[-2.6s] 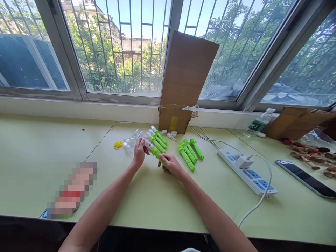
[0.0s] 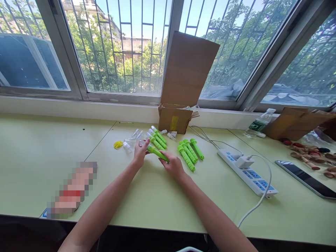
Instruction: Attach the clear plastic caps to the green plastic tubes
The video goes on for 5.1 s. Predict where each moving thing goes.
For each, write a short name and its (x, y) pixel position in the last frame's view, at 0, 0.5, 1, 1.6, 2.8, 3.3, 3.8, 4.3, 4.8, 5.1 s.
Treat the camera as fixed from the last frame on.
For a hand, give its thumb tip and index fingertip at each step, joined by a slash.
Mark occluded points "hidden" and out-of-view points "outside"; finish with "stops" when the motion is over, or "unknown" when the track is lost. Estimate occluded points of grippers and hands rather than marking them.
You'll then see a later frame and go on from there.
right hand: (160, 160)/(159, 151) (157, 159)/(155, 155) (160, 157)/(157, 161) (163, 158)/(161, 150) (160, 157)/(157, 162) (159, 159)/(158, 154) (159, 160)/(159, 153) (157, 161)/(156, 162) (159, 159)/(157, 165) (160, 160)/(160, 155)

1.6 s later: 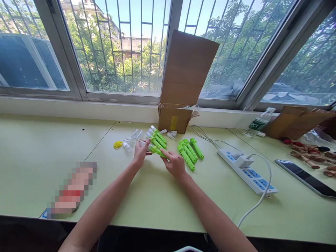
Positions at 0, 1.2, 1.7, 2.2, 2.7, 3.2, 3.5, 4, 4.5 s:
right hand: (163, 158)/(160, 150) (160, 157)/(157, 162) (159, 159)/(158, 153) (159, 160)/(159, 153) (157, 160)/(156, 162) (159, 159)/(157, 165) (160, 159)/(160, 155) (161, 162)/(163, 163) (163, 162)/(164, 162)

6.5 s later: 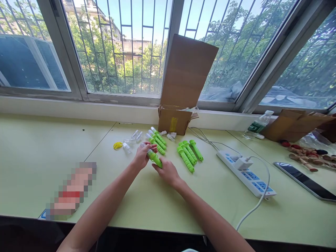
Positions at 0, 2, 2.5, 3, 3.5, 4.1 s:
green plastic tube with clear cap: (154, 157) (157, 153) (153, 156) (156, 155) (154, 157) (152, 149)
right hand: (154, 165)/(158, 166) (166, 152)/(156, 150) (156, 163)/(154, 154) (158, 165)/(160, 154) (158, 169)/(155, 157) (157, 166)/(155, 162)

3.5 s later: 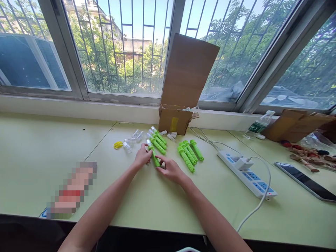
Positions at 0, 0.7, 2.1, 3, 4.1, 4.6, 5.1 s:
green plastic tube with clear cap: (154, 157) (153, 149) stops
green plastic tube: (187, 161) (187, 161) (187, 161) (188, 161) (183, 159) (174, 157) (173, 157)
left hand: (152, 152)/(149, 147) (152, 151)/(149, 147) (153, 154)/(153, 151) (155, 156)/(155, 153) (155, 156)/(154, 154) (155, 156)/(154, 154) (149, 146)/(149, 143)
right hand: (158, 168)/(155, 157) (157, 166)/(156, 161) (158, 165)/(156, 163) (172, 157)/(174, 153) (170, 158)/(173, 152) (171, 156)/(174, 149) (173, 160)/(173, 152)

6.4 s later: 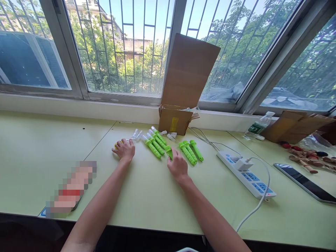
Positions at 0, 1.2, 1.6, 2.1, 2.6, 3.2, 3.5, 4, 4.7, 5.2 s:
green plastic tube: (170, 153) (167, 155) (163, 157) stops
yellow plastic ring: hidden hidden hidden hidden (151, 145) (153, 148) (154, 149) (155, 150) (158, 152) (158, 152)
left hand: (130, 141)/(126, 142) (145, 146)/(150, 142) (149, 147)/(152, 143) (150, 147)/(153, 144) (151, 147)/(153, 145) (152, 150)/(155, 148) (155, 150)/(154, 148) (156, 149)/(155, 148) (161, 155)/(159, 150) (161, 154)/(158, 150)
right hand: (171, 157)/(172, 148) (167, 158)/(167, 148) (164, 161)/(163, 150) (163, 161)/(162, 150) (163, 161)/(162, 150) (162, 162)/(160, 151) (163, 162)/(160, 151) (162, 162)/(159, 151) (159, 163)/(160, 151) (159, 161)/(159, 152)

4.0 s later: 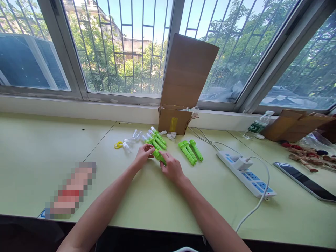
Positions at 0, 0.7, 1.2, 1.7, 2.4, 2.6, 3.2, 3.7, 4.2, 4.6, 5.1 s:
left hand: (156, 149)/(154, 148) (161, 155)/(158, 150) (160, 154)/(158, 150) (159, 155)/(156, 151) (159, 157)/(156, 154) (159, 157)/(155, 154) (160, 157)/(157, 154) (161, 156)/(156, 154) (161, 155)/(158, 153) stops

